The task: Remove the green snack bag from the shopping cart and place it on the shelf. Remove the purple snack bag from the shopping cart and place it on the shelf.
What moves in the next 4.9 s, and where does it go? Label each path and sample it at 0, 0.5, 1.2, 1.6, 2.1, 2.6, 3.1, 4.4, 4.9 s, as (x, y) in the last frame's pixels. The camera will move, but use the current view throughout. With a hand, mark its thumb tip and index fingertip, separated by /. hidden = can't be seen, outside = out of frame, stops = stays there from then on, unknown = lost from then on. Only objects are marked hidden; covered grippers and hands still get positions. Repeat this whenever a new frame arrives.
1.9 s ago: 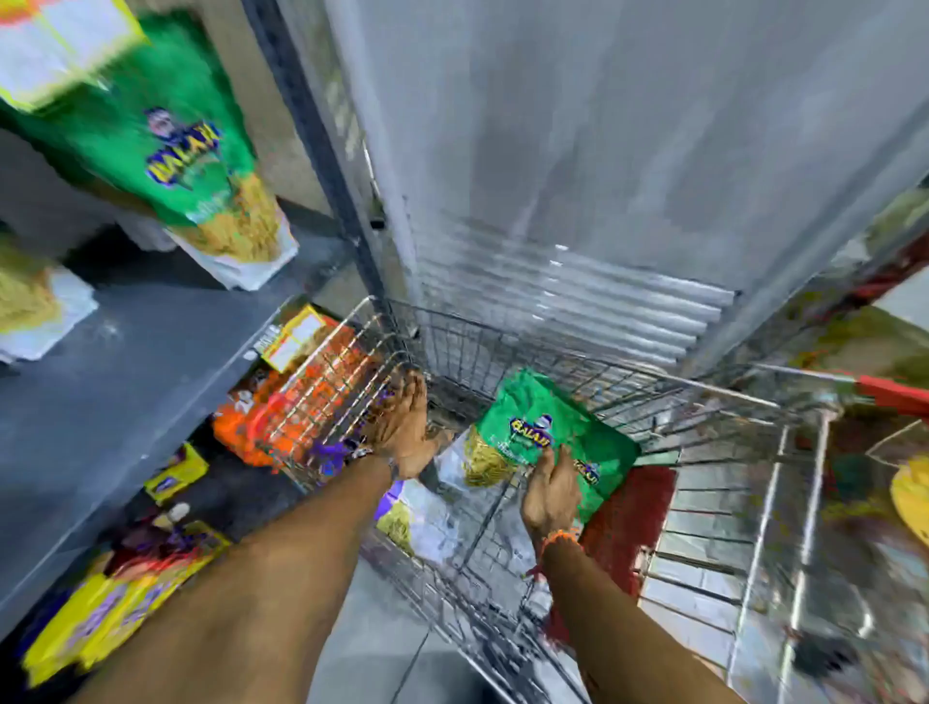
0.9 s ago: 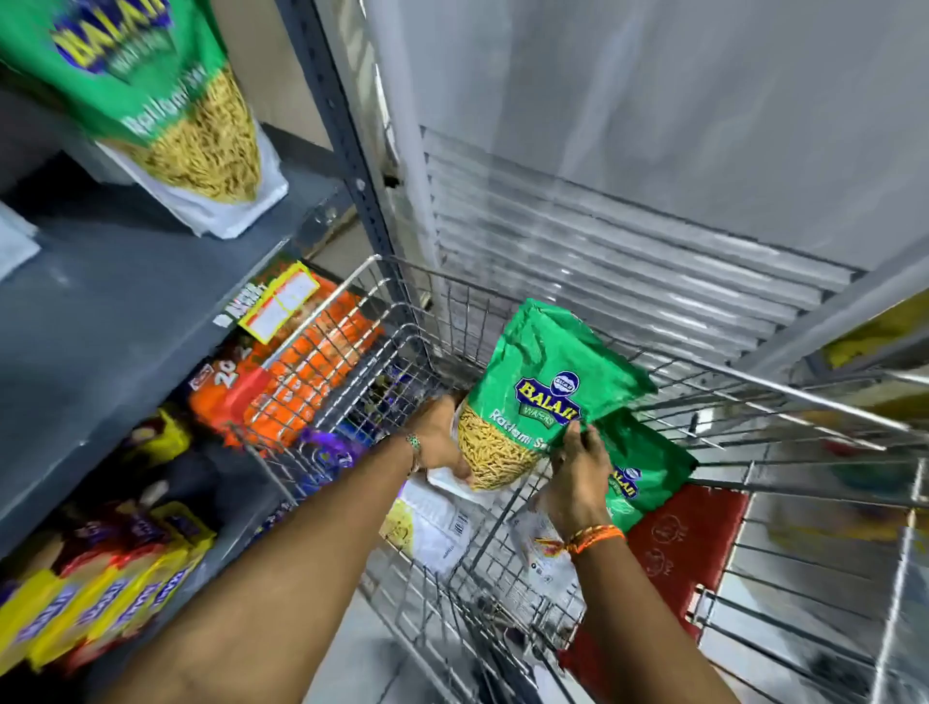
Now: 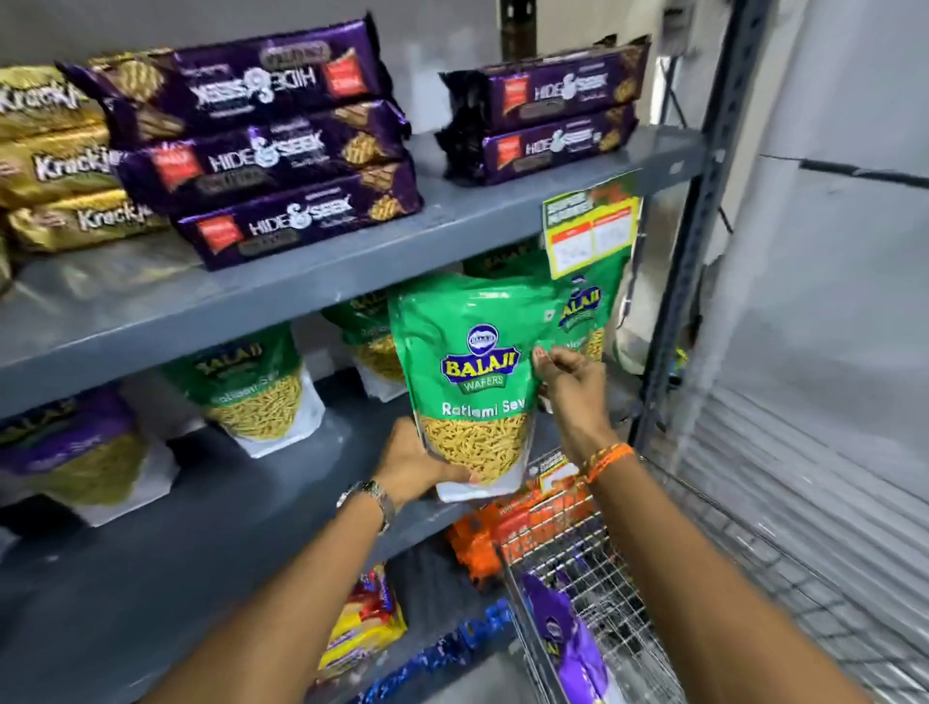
green Balaji Ratlami Sev bag: (476, 383) (439, 374) stops
purple Balaji Aloo Sev bag: (572, 650) (572, 650) (572, 650) (584, 681) (589, 661) (675, 589) (554, 521) outside outside
left hand: (474, 486)/(457, 445) (447, 461)/(426, 421) (531, 566)/(522, 508) (551, 622)/(575, 589) (586, 604)/(589, 603) (613, 527)/(588, 479) (500, 499)/(503, 492) outside (183, 609)/(172, 582)
right hand: (527, 352)/(522, 364) (487, 350)/(494, 367) (657, 575)/(647, 562) outside/(612, 668) outside/(619, 676) (674, 666)/(673, 621) (572, 602)/(558, 534) (80, 608)/(91, 522) (366, 588)/(370, 510)

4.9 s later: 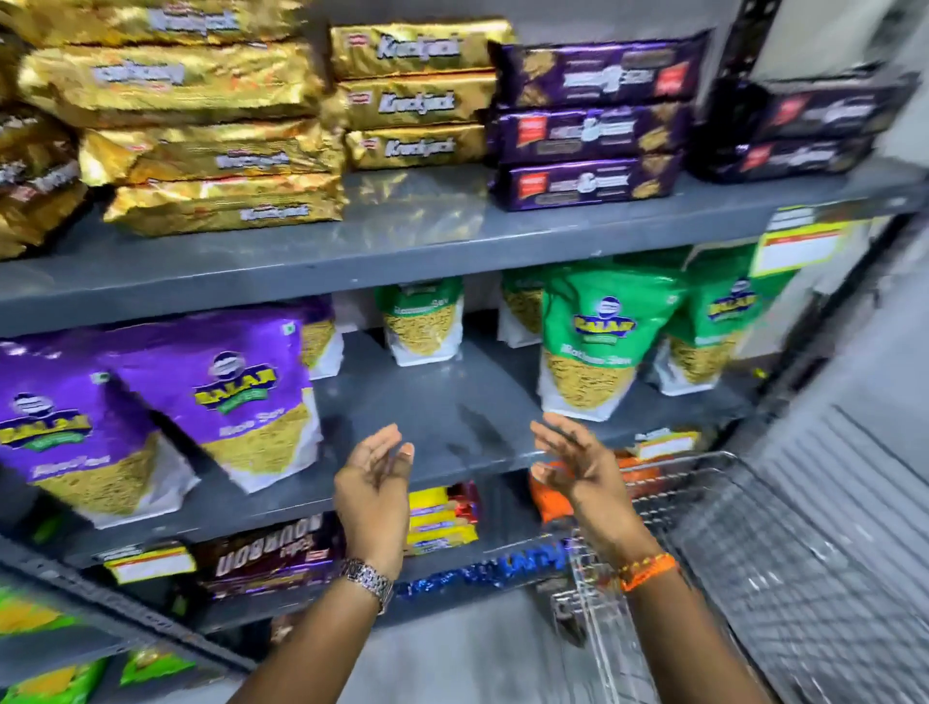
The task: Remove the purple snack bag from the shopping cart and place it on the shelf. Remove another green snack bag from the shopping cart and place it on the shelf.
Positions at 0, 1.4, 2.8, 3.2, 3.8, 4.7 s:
green Balaji Ratlami Sev bag: hidden outside (853, 619) (861, 624) (858, 594) (586, 441)
left hand: (409, 451)/(399, 432) outside (856, 538)/(829, 534) (810, 507)/(806, 505) (835, 504)/(783, 472) (525, 337)/(526, 345)
right hand: (533, 478)/(541, 424) outside (845, 698)/(790, 656) unknown

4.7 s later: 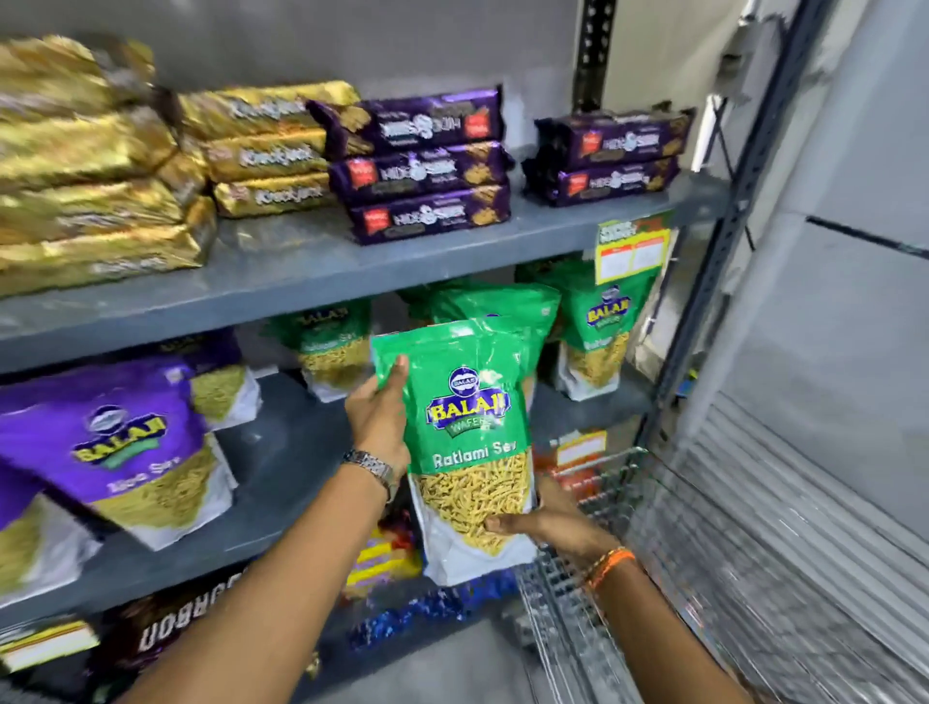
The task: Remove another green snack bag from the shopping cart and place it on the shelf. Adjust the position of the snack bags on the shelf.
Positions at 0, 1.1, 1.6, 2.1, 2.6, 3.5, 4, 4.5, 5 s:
green Balaji Ratlami Sev bag: (501, 312) (494, 352) (486, 356) (481, 357) stops
purple Balaji Aloo Sev bag: (128, 454) (128, 454) (128, 454) (128, 454) (128, 454) (144, 452) (163, 446) (170, 444) (176, 438)
green Balaji Ratlami Sev bag: (464, 449) (333, 398) (330, 396) (329, 395) (328, 393) (340, 395) stops
left hand: (402, 358)/(407, 366) (349, 461)/(315, 418) (353, 461)/(322, 426) (354, 461)/(326, 426) (355, 459)/(326, 425) (117, 525)/(116, 506) (143, 534)/(140, 479) (145, 528)/(142, 472) (147, 525)/(142, 472)
right hand: (481, 526)/(479, 486) (471, 418)/(517, 383) (488, 414)/(496, 379) (486, 418)/(495, 383) (484, 418)/(495, 383) (238, 503)/(237, 457) (233, 500)/(224, 465) stops

